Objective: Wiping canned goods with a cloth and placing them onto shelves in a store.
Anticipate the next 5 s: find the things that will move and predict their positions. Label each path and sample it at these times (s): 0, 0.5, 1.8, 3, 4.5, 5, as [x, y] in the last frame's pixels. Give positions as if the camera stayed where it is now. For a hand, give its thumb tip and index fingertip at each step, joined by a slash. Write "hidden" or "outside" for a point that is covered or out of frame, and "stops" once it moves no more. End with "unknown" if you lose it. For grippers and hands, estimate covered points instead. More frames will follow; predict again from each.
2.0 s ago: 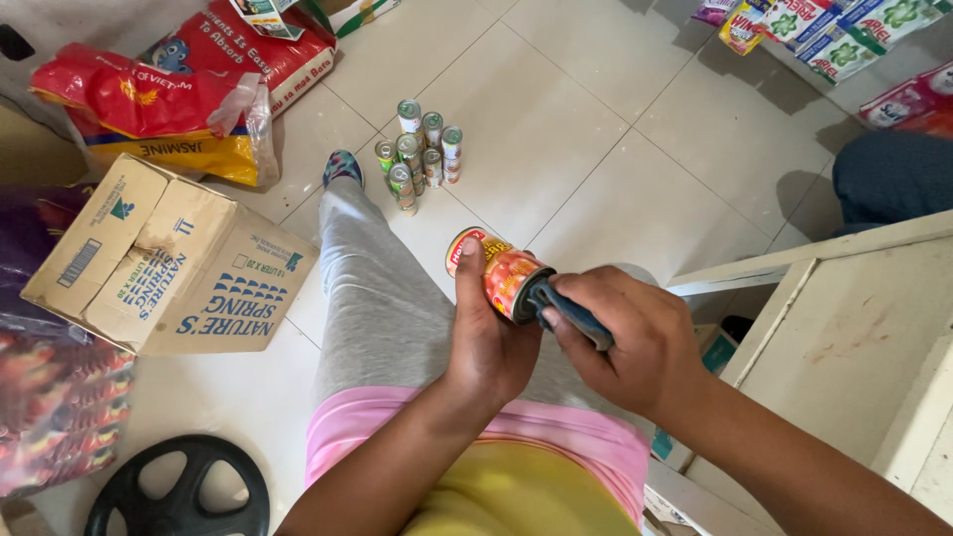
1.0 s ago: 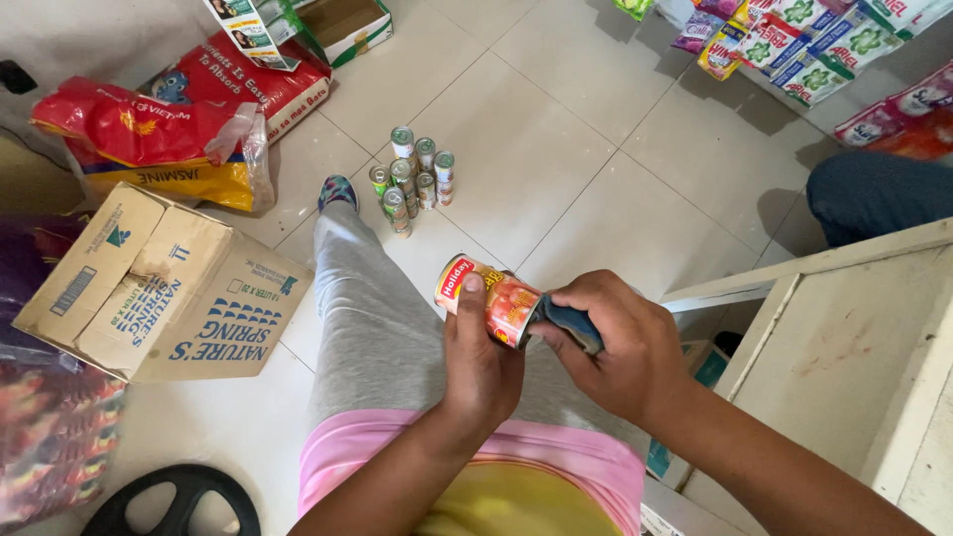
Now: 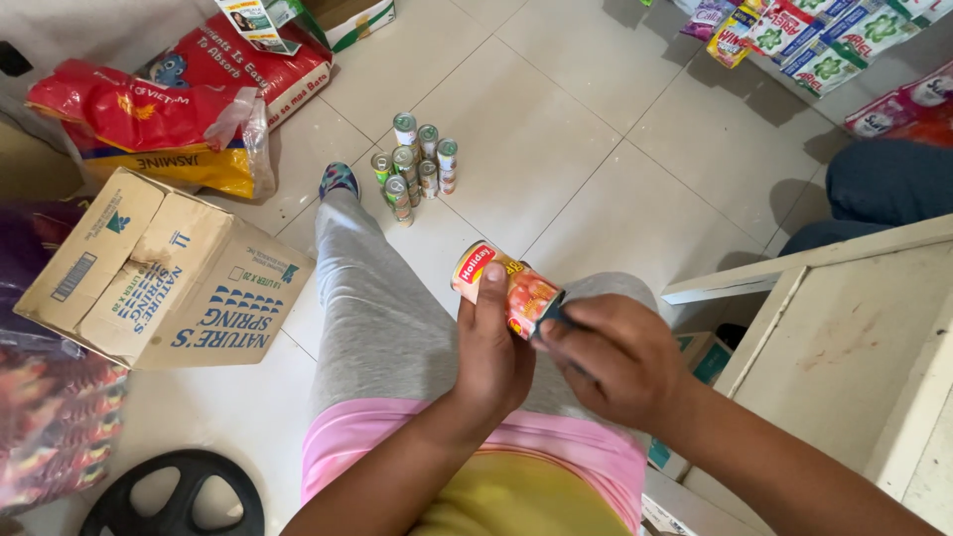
red and orange Holiday can: [508, 290] [500, 283] [497, 283] [532, 252] outside outside
dark blue cloth: [554, 317] [562, 340] [572, 325] [666, 262] outside outside
left hand: [489, 266]/[515, 272] [450, 246]/[513, 264] [469, 259]/[503, 257] [571, 272]/[533, 214] outside outside
right hand: [547, 349]/[553, 332] [535, 347]/[550, 314] [553, 334]/[564, 307] [634, 275]/[647, 238] outside outside

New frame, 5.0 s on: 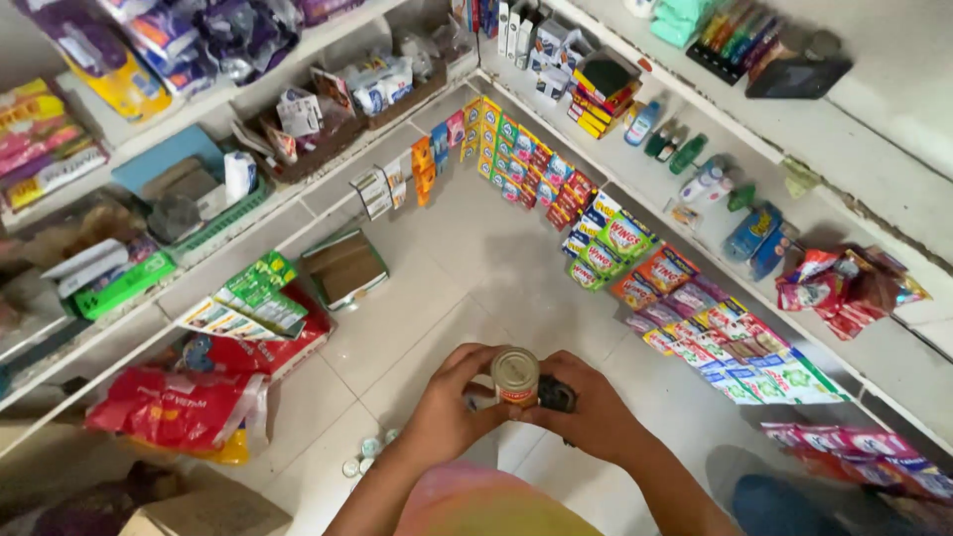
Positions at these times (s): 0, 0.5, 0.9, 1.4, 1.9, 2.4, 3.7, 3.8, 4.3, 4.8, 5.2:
red and orange Holiday can: [515, 377] [534, 164] outside outside outside outside outside outside outside hidden hidden
dark blue cloth: [557, 395] [569, 194] [580, 42] outside outside outside outside outside outside [523, 22] [506, 141]
left hand: [512, 414]/[509, 350] [530, 197]/[525, 151] [528, 30]/outside outside outside outside outside outside outside [511, 29]/[510, 15] [500, 149]/[492, 153]
right hand: [523, 418]/[524, 380] [541, 211]/[547, 182] [548, 61]/[559, 32] outside outside outside outside outside outside [515, 6]/[520, 8] [498, 146]/[499, 121]

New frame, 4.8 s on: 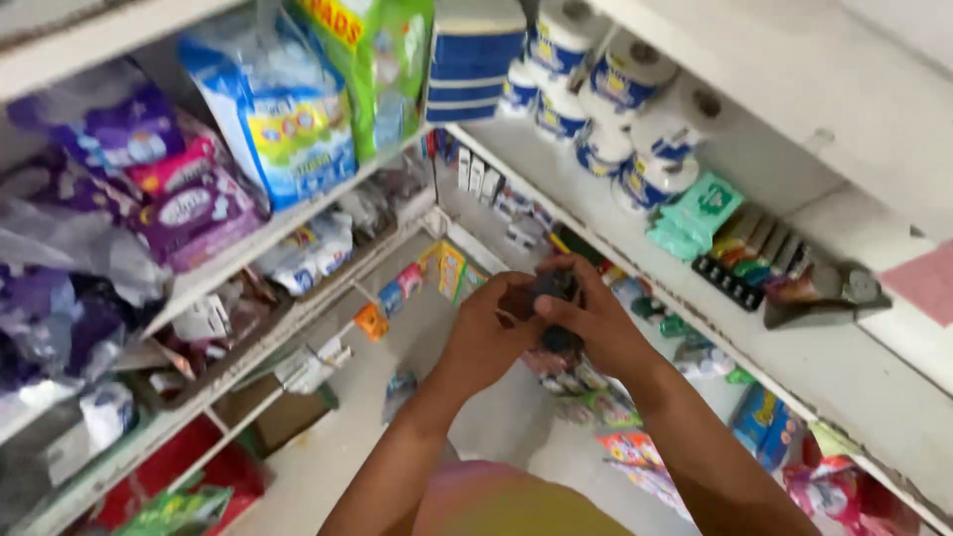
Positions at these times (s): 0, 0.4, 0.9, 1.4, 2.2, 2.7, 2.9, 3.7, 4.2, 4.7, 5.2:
dark blue cloth: [557, 305] [541, 444] outside outside outside outside outside outside outside outside outside
left hand: [544, 319]/[537, 286] [532, 447]/[520, 438] outside outside outside outside outside outside outside outside outside
right hand: [549, 296]/[549, 272] [540, 491]/[529, 412] outside outside outside outside outside outside outside outside outside

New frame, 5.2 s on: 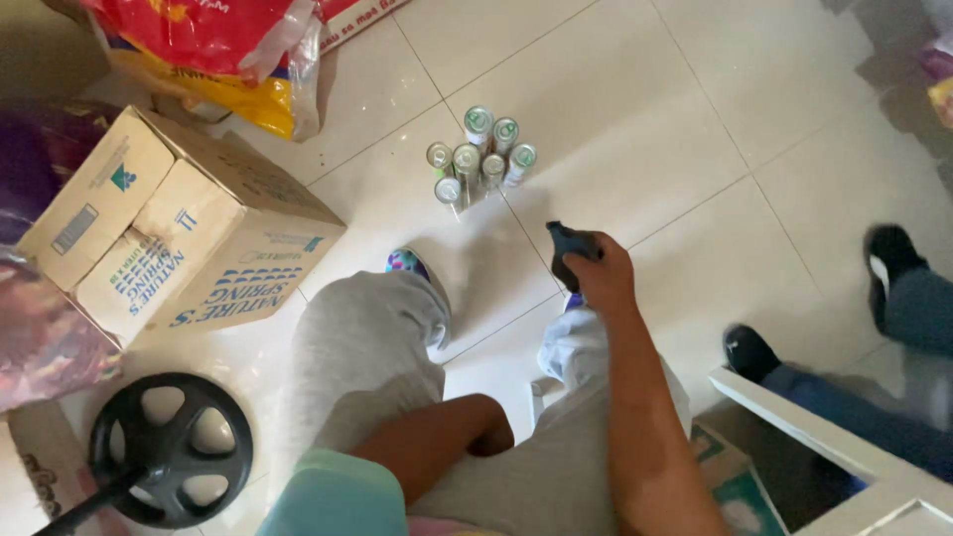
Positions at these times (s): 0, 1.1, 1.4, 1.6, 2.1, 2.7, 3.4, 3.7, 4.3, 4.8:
dark blue cloth: [570, 252] [534, 225] [532, 223] [536, 220] [563, 288] outside outside outside outside outside
green and yellow Fresca tuna can: [448, 192] [448, 192] [461, 198] [460, 192] [496, 199] hidden hidden hidden [587, 468] [583, 462]
white plastic chair: [542, 402] [526, 383] [526, 383] [526, 383] hidden hidden hidden hidden hidden hidden
left hand: [544, 385]/[532, 373] [484, 205]/[442, 182] [467, 202]/[440, 180] [467, 196]/[437, 180] [460, 223]/[489, 199] outside outside outside outside outside
right hand: [569, 260]/[575, 242] [526, 232]/[535, 217] [525, 230]/[535, 214] [529, 227]/[536, 213] [560, 304]/[584, 250] outside outside outside outside outside

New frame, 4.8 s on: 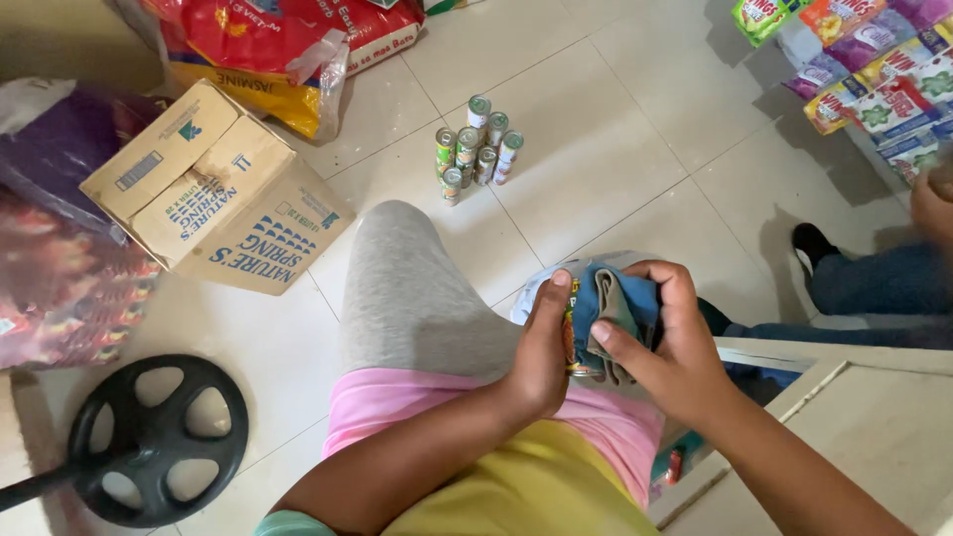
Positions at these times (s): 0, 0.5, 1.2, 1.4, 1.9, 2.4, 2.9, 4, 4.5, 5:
dark blue cloth: [614, 320] [610, 321] [611, 319] [611, 319] [609, 319] [613, 321] [614, 323] [612, 329] [600, 367] [586, 374]
left hand: [560, 275]/[605, 286] [554, 275]/[594, 285] [553, 275]/[597, 283] [555, 274]/[600, 285] [553, 275]/[597, 283] [555, 276]/[593, 282] [555, 276]/[589, 280] [557, 281]/[596, 287] [550, 277]/[595, 309] [549, 280]/[598, 317]
right hand: [601, 328]/[629, 275] [597, 329]/[623, 275] [597, 329]/[623, 275] [597, 329]/[623, 276] [597, 329]/[622, 274] [597, 332]/[624, 277] [598, 332]/[623, 277] [598, 337]/[622, 283] [597, 379]/[598, 331] [584, 381]/[592, 346]

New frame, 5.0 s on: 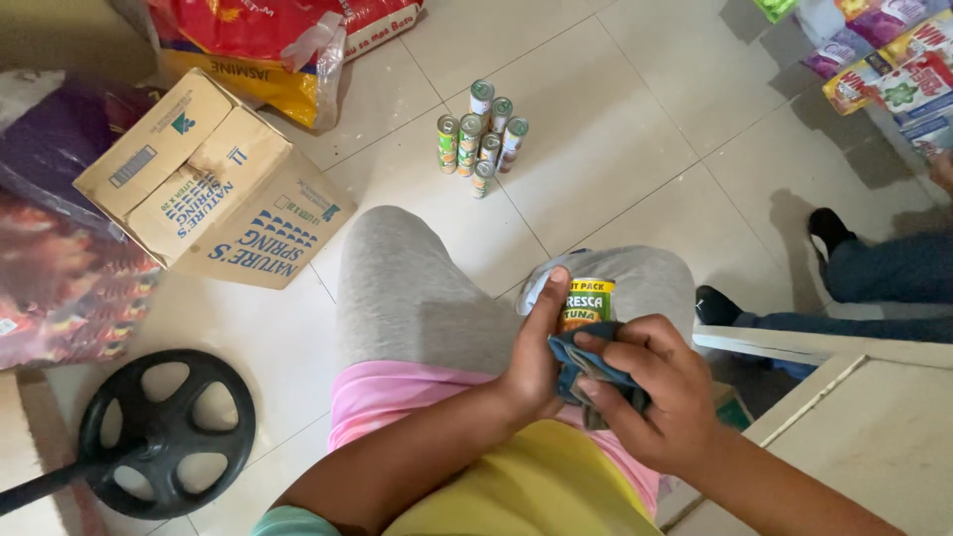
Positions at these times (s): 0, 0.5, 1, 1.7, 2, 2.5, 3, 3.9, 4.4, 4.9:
dark blue cloth: [594, 371] [597, 366] [623, 361] [610, 375] [635, 327] [646, 317] [657, 322] [622, 360] [641, 351] [665, 318]
green and yellow Fresca tuna can: [585, 317] [585, 313] [607, 307] [597, 320] [606, 360] [616, 361] [605, 341] [605, 355] [604, 371] [622, 375]
left hand: [555, 273]/[605, 311] [555, 275]/[609, 312] [575, 268]/[630, 303] [567, 281]/[617, 330] [585, 290]/[636, 322] [590, 296]/[643, 314] [565, 283]/[609, 290] [581, 306]/[613, 311] [586, 303]/[617, 311] [600, 305]/[633, 311]
right hand: [591, 378]/[600, 343] [593, 365]/[606, 330] [623, 362]/[643, 331] [603, 380]/[610, 345] [629, 327]/[639, 306] [638, 319]/[651, 297] [649, 317]/[653, 285] [616, 365]/[620, 327] [625, 348]/[636, 309] [647, 322]/[656, 290]

